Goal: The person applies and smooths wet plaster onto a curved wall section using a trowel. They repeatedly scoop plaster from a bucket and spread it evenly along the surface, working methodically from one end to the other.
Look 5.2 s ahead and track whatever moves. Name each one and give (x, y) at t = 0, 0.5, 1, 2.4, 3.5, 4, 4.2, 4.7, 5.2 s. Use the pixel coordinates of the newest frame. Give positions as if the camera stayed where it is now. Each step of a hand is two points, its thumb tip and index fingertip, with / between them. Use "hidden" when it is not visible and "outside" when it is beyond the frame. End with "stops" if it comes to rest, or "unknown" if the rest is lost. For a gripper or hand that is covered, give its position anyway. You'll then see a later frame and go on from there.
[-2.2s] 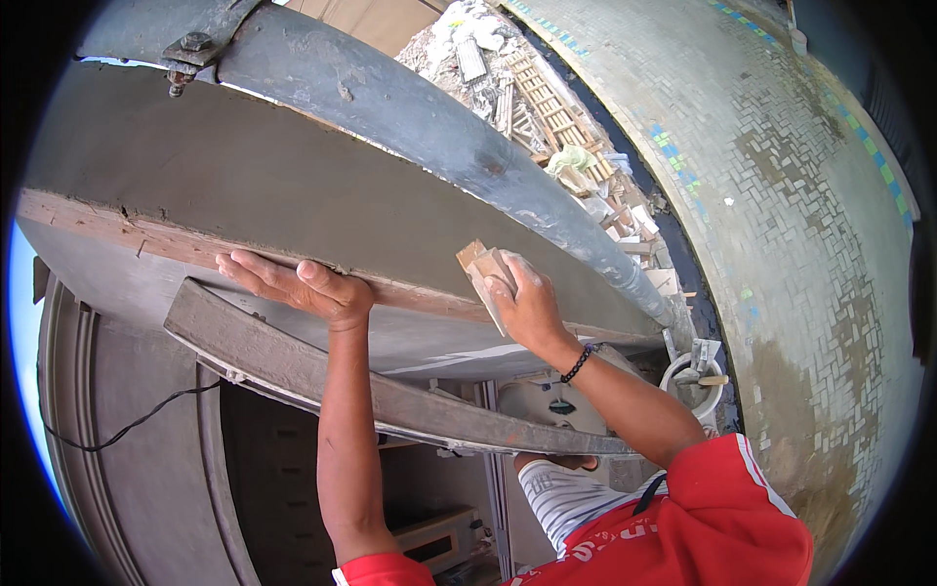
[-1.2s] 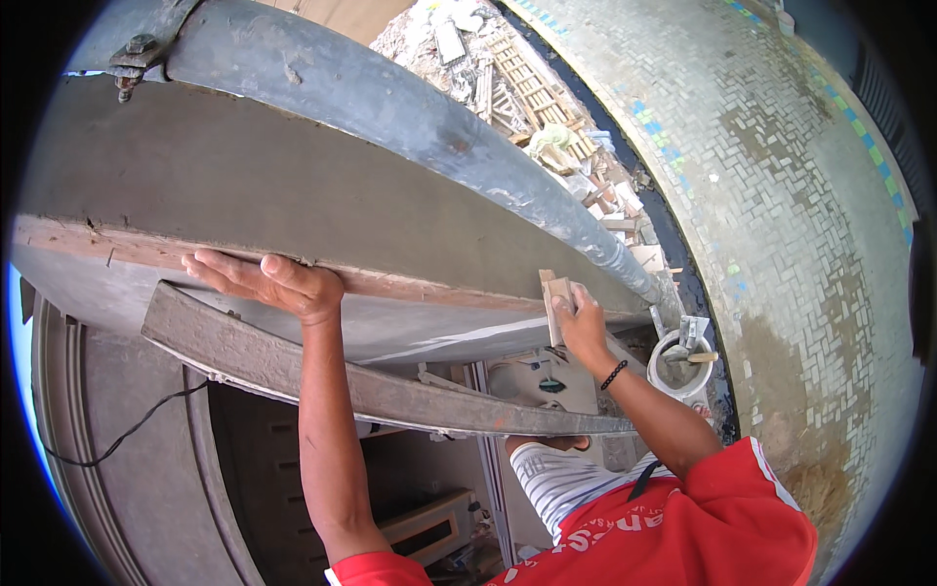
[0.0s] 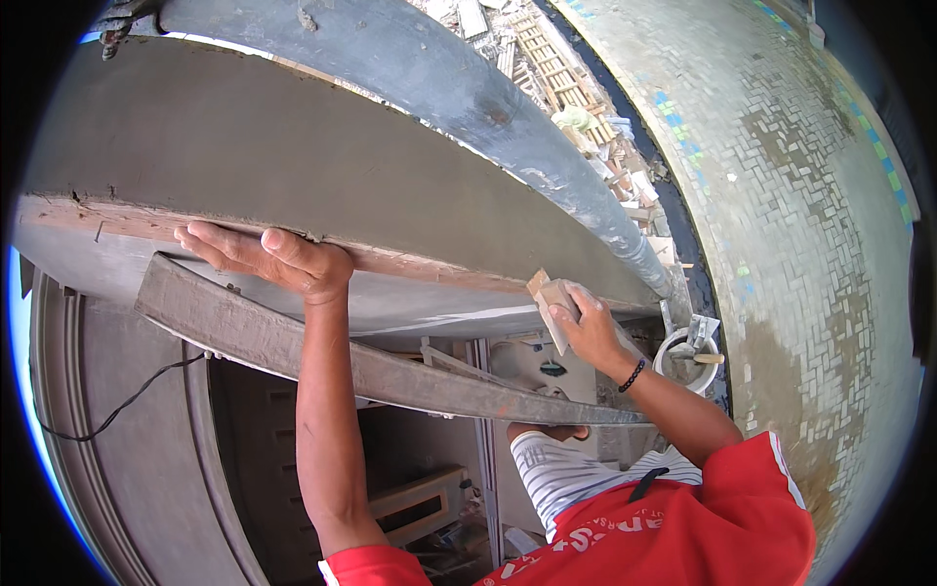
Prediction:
small wooden plastering float: (552, 306) (544, 290) (495, 183) (566, 266) (582, 269) (591, 268) (613, 319) (581, 238) (597, 260)
left hand: (273, 226)/(191, 221) (286, 225)/(200, 213) (289, 221)/(204, 211) (278, 226)/(191, 219) (288, 221)/(199, 203) (287, 219)/(203, 195) (283, 219)/(193, 212) stops
right hand: (549, 298)/(559, 273) (548, 291)/(556, 267) (494, 192)/(509, 163) (567, 271)/(577, 253) (584, 272)/(594, 260) (592, 272)/(601, 261) (611, 309)/(617, 300) (580, 245)/(589, 236) (598, 263)/(608, 254)

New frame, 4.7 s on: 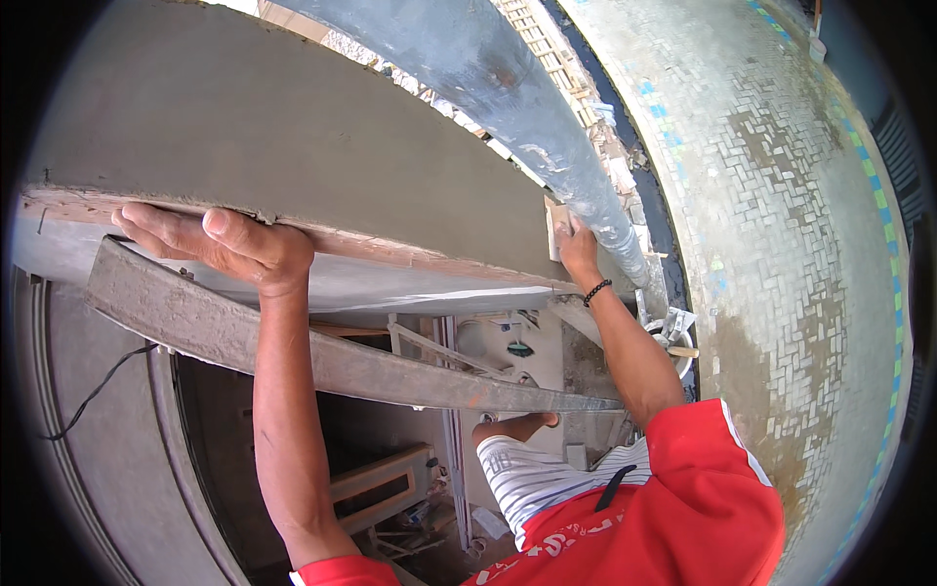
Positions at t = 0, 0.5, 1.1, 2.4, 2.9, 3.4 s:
small wooden plastering float: (558, 226) (574, 249) (550, 235) (564, 289) (553, 319) (536, 315)
right hand: (557, 233)/(567, 224) (575, 252)/(585, 244) (552, 234)/(562, 219) (561, 291)/(570, 267) (557, 308)/(564, 285) (541, 312)/(550, 284)

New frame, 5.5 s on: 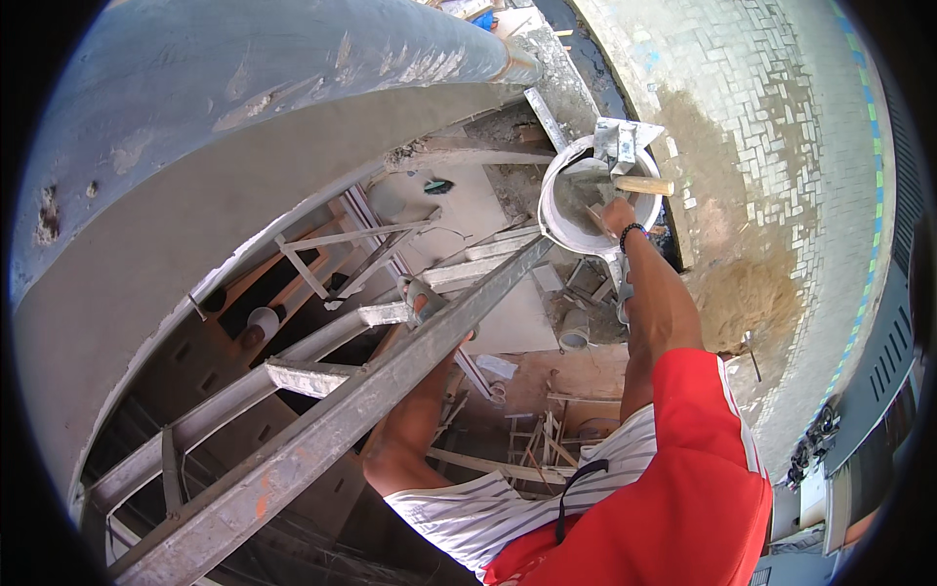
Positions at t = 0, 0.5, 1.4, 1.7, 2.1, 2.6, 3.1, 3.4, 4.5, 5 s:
small wooden plastering float: (600, 218) (590, 226) (354, 544) hidden hidden hidden hidden hidden hidden hidden
right hand: (600, 209)/(604, 211) (602, 225)/(603, 226) (353, 575)/(271, 474) unknown

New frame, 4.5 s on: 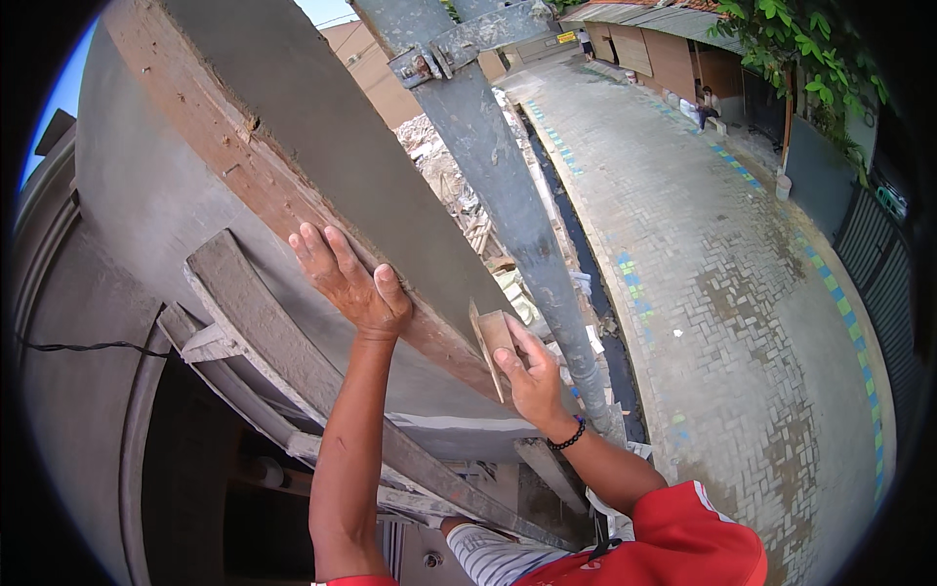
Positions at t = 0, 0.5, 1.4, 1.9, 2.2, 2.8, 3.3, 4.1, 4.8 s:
small wooden plastering float: (493, 346) (470, 279) (465, 321) (467, 324) (530, 337) (520, 365) (523, 377) (546, 399) (542, 379)
right hand: (493, 351)/(500, 315) (475, 284)/(481, 257) (475, 311)/(481, 277) (486, 310)/(479, 279) (539, 338)/(530, 318) (519, 365)/(527, 342) (525, 380)/(532, 358) (545, 400)/(554, 381) (541, 381)/(551, 365)

